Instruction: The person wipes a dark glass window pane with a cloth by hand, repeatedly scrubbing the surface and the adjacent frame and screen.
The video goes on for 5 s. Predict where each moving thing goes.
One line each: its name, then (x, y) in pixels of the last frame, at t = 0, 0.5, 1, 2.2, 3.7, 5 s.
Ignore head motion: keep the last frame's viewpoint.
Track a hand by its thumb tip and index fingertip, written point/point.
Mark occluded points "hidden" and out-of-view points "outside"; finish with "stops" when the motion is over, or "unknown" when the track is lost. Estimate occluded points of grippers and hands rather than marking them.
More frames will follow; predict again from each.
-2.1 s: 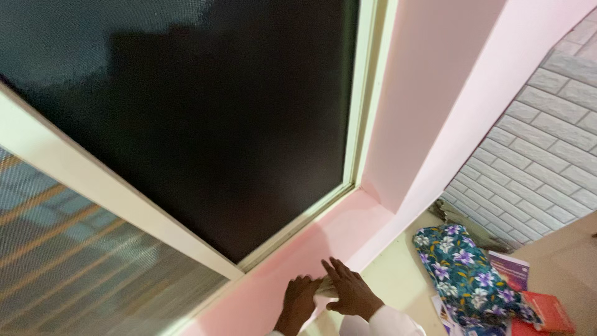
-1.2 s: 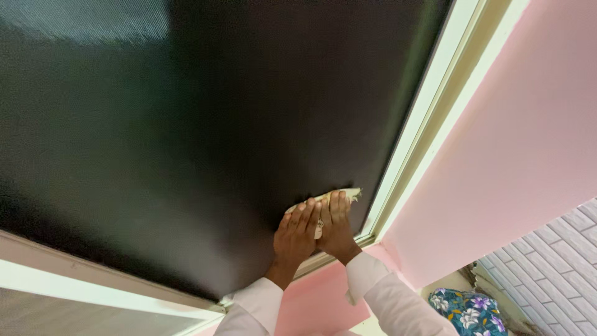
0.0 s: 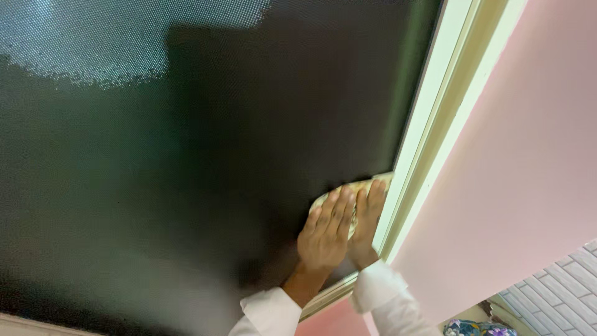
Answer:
cream patterned cleaning cloth: (353, 203) (360, 161) (351, 220) (372, 173) (316, 204) (340, 171)
left hand: (343, 221)/(348, 193) (352, 182)/(350, 151) (342, 233)/(347, 210) (360, 186)/(364, 159) (308, 228)/(302, 201) (334, 188)/(331, 159)
right hand: (342, 209)/(364, 187) (349, 173)/(372, 142) (340, 229)/(359, 208) (360, 178)/(383, 152) (298, 225)/(328, 190) (329, 186)/(348, 160)

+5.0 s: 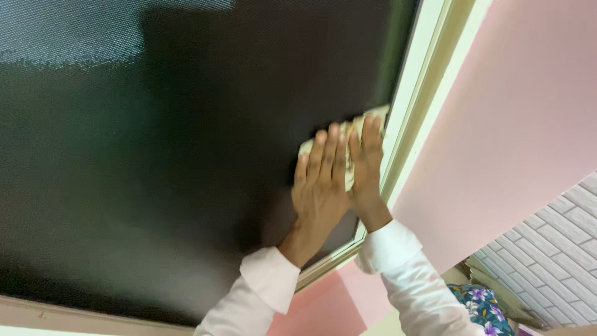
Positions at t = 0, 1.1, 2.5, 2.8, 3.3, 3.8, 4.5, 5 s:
cream patterned cleaning cloth: (347, 149) (330, 195) (165, 312) (114, 296) (131, 301) (88, 258) (115, 264) (237, 281)
left hand: (341, 167)/(337, 136) (320, 206)/(322, 182) (165, 327)/(121, 321) (110, 322)/(54, 309) (134, 315)/(73, 312) (86, 293)/(48, 261) (120, 296)/(56, 289) (254, 295)/(216, 282)
right hand: (335, 165)/(356, 136) (324, 199)/(340, 177) (172, 314)/(150, 303) (137, 301)/(113, 284) (144, 303)/(120, 290) (113, 258)/(82, 240) (143, 265)/(117, 248) (239, 292)/(235, 270)

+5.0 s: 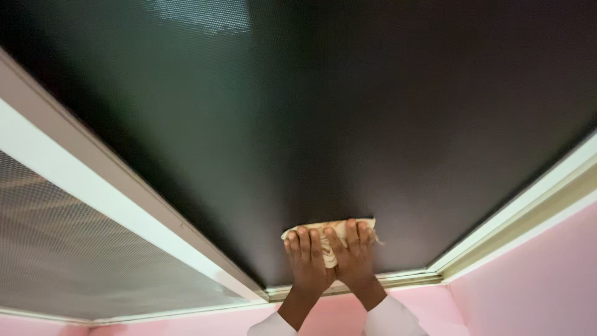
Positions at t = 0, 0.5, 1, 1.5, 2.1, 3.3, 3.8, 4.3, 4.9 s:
cream patterned cleaning cloth: (328, 239) (378, 235) (413, 200) (419, 231) (444, 243) (378, 211) (355, 223) (367, 245) (425, 226)
left hand: (339, 258)/(314, 233) (373, 249)/(366, 227) (401, 219)/(396, 192) (422, 245)/(419, 222) (448, 257)/(457, 235) (371, 230)/(365, 203) (362, 240)/(345, 214) (364, 254)/(359, 236) (414, 239)/(416, 220)
right hand: (324, 250)/(331, 229) (363, 245)/(383, 228) (404, 226)/(423, 189) (409, 230)/(426, 215) (448, 236)/(473, 225) (367, 229)/(386, 203) (350, 241)/(357, 214) (361, 250)/(371, 238) (413, 239)/(432, 214)

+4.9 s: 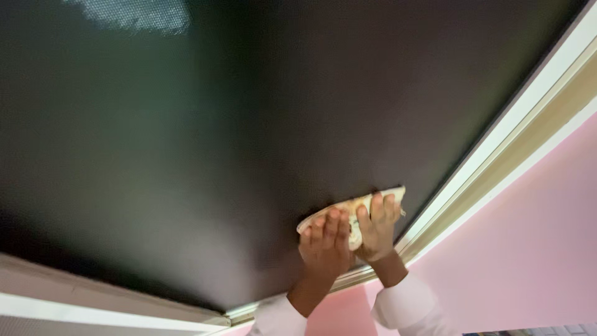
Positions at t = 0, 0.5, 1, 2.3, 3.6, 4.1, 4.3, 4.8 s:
cream patterned cleaning cloth: (353, 217) (391, 196) (357, 231) (274, 246) (194, 225) (228, 257) (208, 237) (233, 260)
left hand: (345, 231)/(342, 212) (381, 214)/(388, 189) (349, 240)/(357, 220) (273, 259)/(260, 239) (196, 238)/(167, 214) (231, 263)/(212, 248) (210, 247)/(187, 226) (238, 264)/(220, 251)
right hand: (344, 231)/(356, 204) (380, 206)/(408, 181) (350, 234)/(369, 215) (269, 268)/(275, 238) (185, 247)/(188, 215) (230, 264)/(224, 245) (205, 257)/(202, 225) (226, 275)/(230, 250)

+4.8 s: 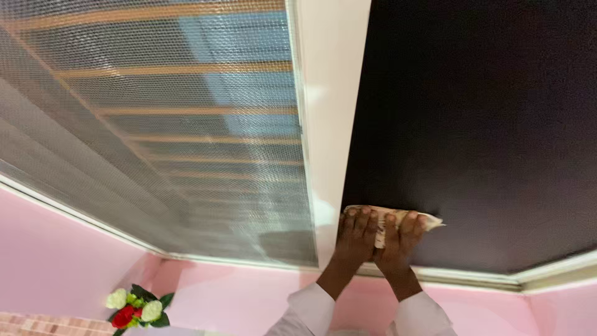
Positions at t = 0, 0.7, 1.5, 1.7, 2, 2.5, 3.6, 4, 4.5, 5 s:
cream patterned cleaning cloth: (385, 223) (384, 211) (376, 225) (382, 211) (399, 184) (381, 222) (395, 200) (375, 237) (394, 209) (401, 207)
left hand: (379, 229)/(373, 210) (371, 212)/(364, 196) (378, 231)/(357, 210) (374, 211)/(362, 191) (383, 191)/(374, 167) (378, 223)/(364, 204) (381, 206)/(371, 186) (366, 243)/(360, 226) (380, 212)/(368, 195) (385, 211)/(379, 188)
right hand: (379, 233)/(393, 213) (378, 220)/(389, 201) (375, 236)/(379, 212) (381, 222)/(384, 197) (395, 199)/(407, 172) (377, 228)/(383, 207) (396, 216)/(400, 187) (371, 245)/(378, 227) (393, 222)/(397, 196) (394, 224)/(404, 196)

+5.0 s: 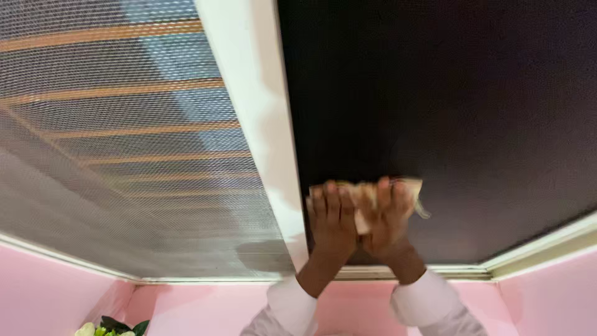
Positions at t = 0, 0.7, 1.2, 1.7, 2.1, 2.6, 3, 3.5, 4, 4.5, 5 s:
cream patterned cleaning cloth: (363, 203) (376, 222) (378, 235) (458, 190) (429, 242) (518, 210) (490, 236) (456, 244) (467, 207) (476, 253) (515, 244)
left hand: (351, 208)/(342, 186) (370, 225)/(364, 206) (367, 236)/(366, 222) (436, 200)/(443, 179) (422, 253)/(418, 231) (494, 216)/(507, 198) (467, 240)/(484, 224) (441, 246)/(445, 231) (444, 217)/(449, 198) (461, 257)/(466, 240) (492, 248)/(502, 231)
right hand: (357, 219)/(361, 190) (363, 236)/(382, 213) (369, 249)/(388, 226) (445, 198)/(470, 179) (422, 252)/(436, 227) (505, 225)/(534, 199) (485, 243)/(509, 222) (447, 255)/(469, 236) (466, 225)/(478, 202) (462, 271)/(487, 243) (504, 254)/(536, 238)

